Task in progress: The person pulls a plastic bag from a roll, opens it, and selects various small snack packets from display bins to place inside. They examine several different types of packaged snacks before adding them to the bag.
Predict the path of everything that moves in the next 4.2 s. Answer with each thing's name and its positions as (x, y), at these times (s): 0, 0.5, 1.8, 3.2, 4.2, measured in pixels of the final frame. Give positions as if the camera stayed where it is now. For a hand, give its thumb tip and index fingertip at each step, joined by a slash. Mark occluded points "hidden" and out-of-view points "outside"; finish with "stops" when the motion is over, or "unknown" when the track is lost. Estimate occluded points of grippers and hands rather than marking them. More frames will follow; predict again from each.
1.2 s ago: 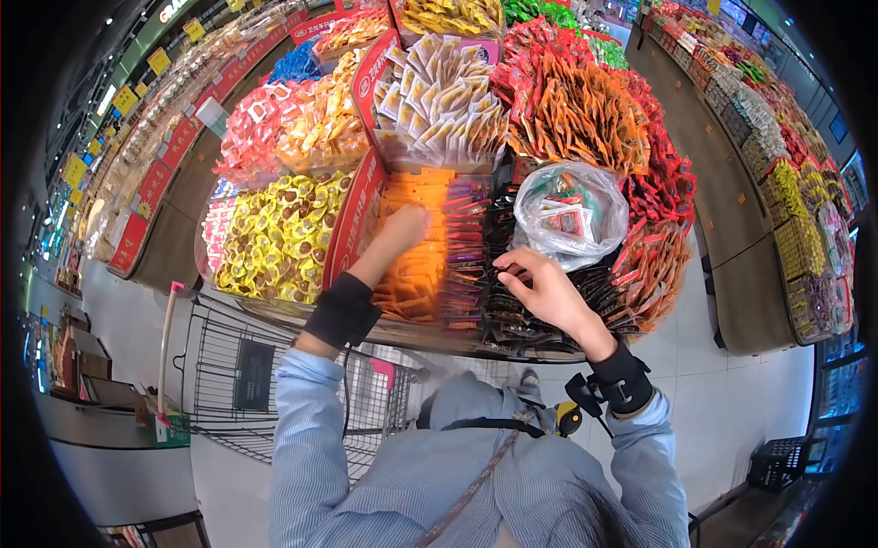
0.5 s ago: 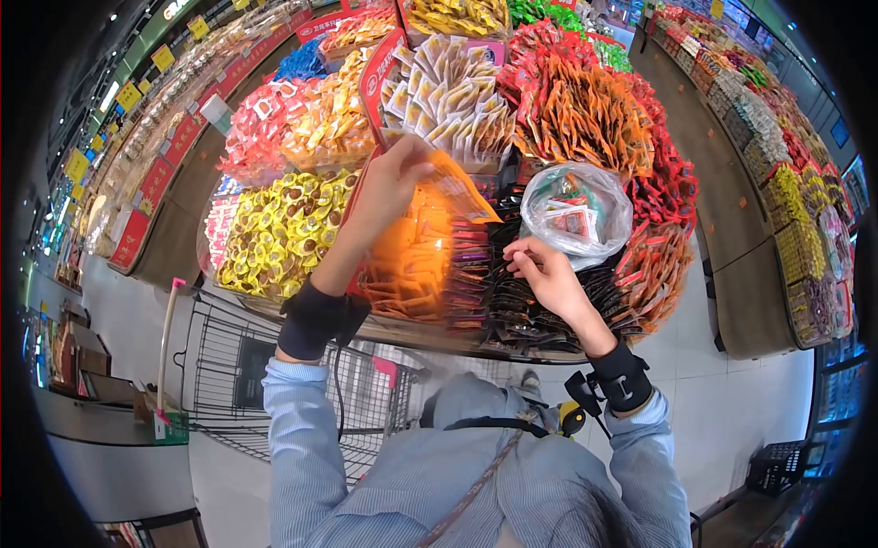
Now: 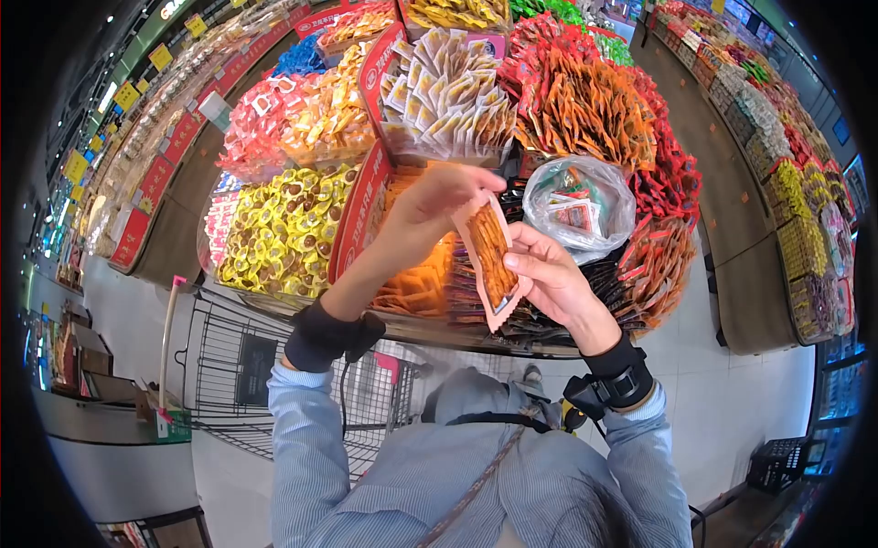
orange snack packet with pink border: (491, 258) (501, 237) (569, 165) (596, 208) (590, 202)
left hand: (470, 200)/(479, 189) (487, 225)/(489, 201) (551, 170)/(537, 158) (563, 198)/(584, 191) (456, 231)/(457, 223)
right hand: (511, 254)/(494, 239) (514, 247)/(521, 231) (634, 202)/(645, 189) (644, 205)/(651, 189) (525, 287)/(519, 273)

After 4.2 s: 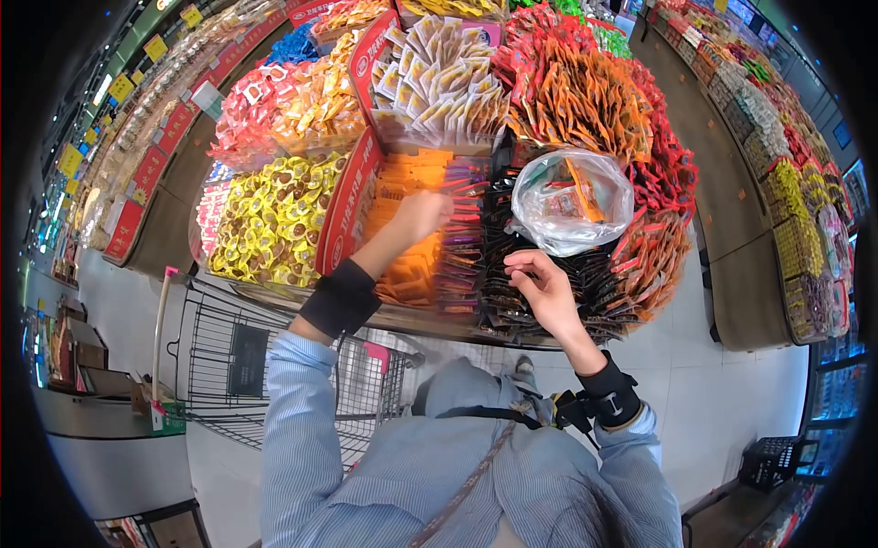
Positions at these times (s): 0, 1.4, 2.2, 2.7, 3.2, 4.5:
purple and red twin snack packet: hidden (484, 224) (485, 252) (485, 248) (487, 241) (588, 191)
left hand: (445, 219)/(447, 211) (444, 190)/(439, 192) (460, 208)/(472, 202) (457, 224)/(473, 197) (456, 214)/(461, 209) (581, 190)/(579, 166)
right hand: (514, 277)/(508, 263) (536, 214)/(502, 216) (513, 249)/(488, 230) (509, 249)/(503, 222) (552, 220)/(516, 218) (619, 193)/(628, 184)

